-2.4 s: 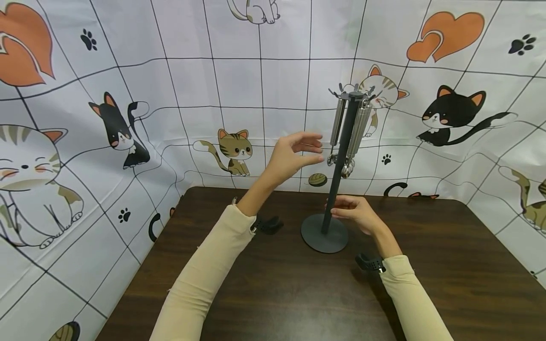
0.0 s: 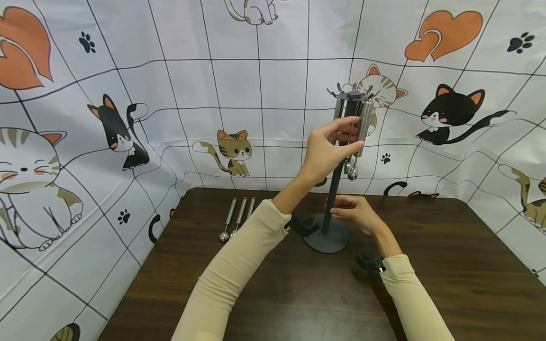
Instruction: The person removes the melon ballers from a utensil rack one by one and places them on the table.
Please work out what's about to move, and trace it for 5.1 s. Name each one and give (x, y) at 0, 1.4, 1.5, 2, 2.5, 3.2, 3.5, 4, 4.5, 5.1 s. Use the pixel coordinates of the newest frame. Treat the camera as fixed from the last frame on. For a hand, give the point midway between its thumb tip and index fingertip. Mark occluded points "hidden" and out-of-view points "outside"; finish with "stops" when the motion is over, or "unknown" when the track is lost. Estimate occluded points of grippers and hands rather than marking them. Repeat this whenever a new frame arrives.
steel melon baller with small oval scoop: (361, 138) (318, 175) (310, 179) (278, 195) (267, 208) (264, 214) stops
left hand: (358, 132) (314, 171) (307, 174) (275, 188) (265, 199) (262, 205) (262, 206) stops

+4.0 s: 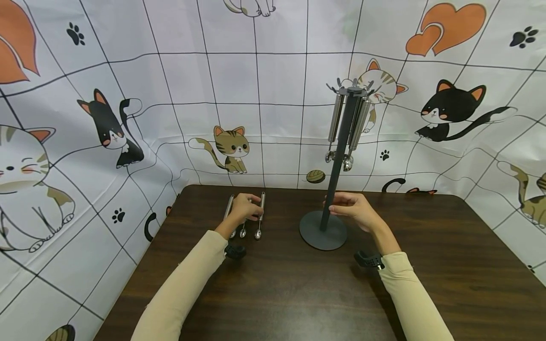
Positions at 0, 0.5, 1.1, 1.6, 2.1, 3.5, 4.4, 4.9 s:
left hand: (260, 205) (261, 207) (259, 208) (260, 208) (262, 203) (318, 144) (330, 124) (332, 123)

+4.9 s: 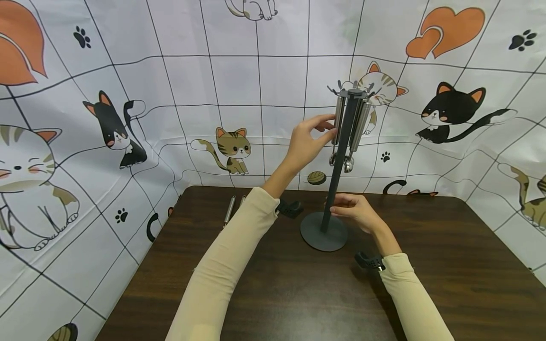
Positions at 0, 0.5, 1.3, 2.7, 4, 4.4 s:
steel melon baller with fluted oval scoop: (337, 129) (338, 129) (333, 128) (302, 161) (274, 207) (271, 213)
left hand: (333, 124) (335, 124) (330, 118) (298, 155) (271, 200) (269, 204)

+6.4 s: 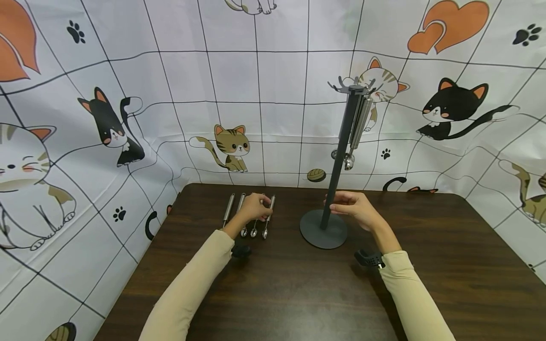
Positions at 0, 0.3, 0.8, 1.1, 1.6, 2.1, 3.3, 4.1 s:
steel melon baller with fluted oval scoop: (270, 215) (267, 216) (268, 217) (271, 217) (272, 217) (269, 229) stops
left hand: (269, 207) (267, 208) (267, 209) (268, 209) (269, 207) (275, 198) (324, 146) (337, 135)

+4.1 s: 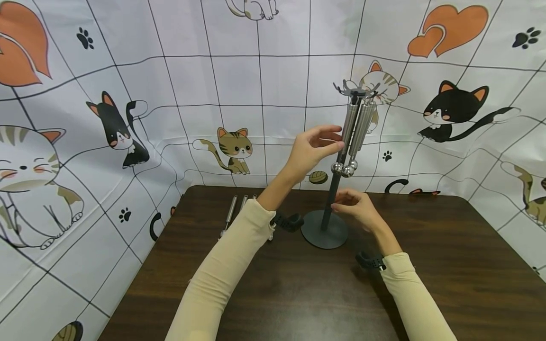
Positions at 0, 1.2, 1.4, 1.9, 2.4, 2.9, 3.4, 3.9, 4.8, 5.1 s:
steel melon baller with round scoop: (345, 138) (346, 138) (345, 139) (345, 139) (348, 134) (326, 151) (298, 175) (288, 195) (281, 210) (282, 212)
left hand: (338, 137) (340, 138) (340, 139) (341, 138) (343, 134) (321, 152) (294, 174) (285, 192) (279, 205) (279, 206)

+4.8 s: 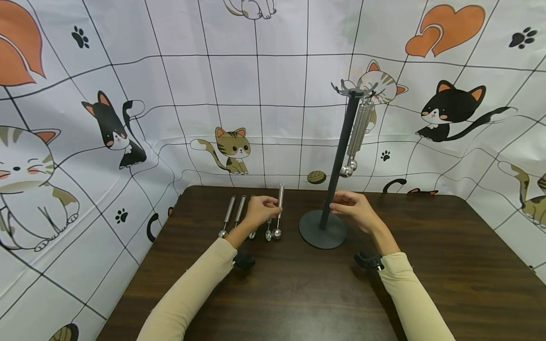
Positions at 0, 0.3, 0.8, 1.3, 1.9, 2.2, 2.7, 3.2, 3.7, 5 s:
left hand: (277, 205) (277, 206) (278, 207) (278, 209) (279, 210) (279, 212) (279, 212) (278, 212) (280, 204) (326, 142)

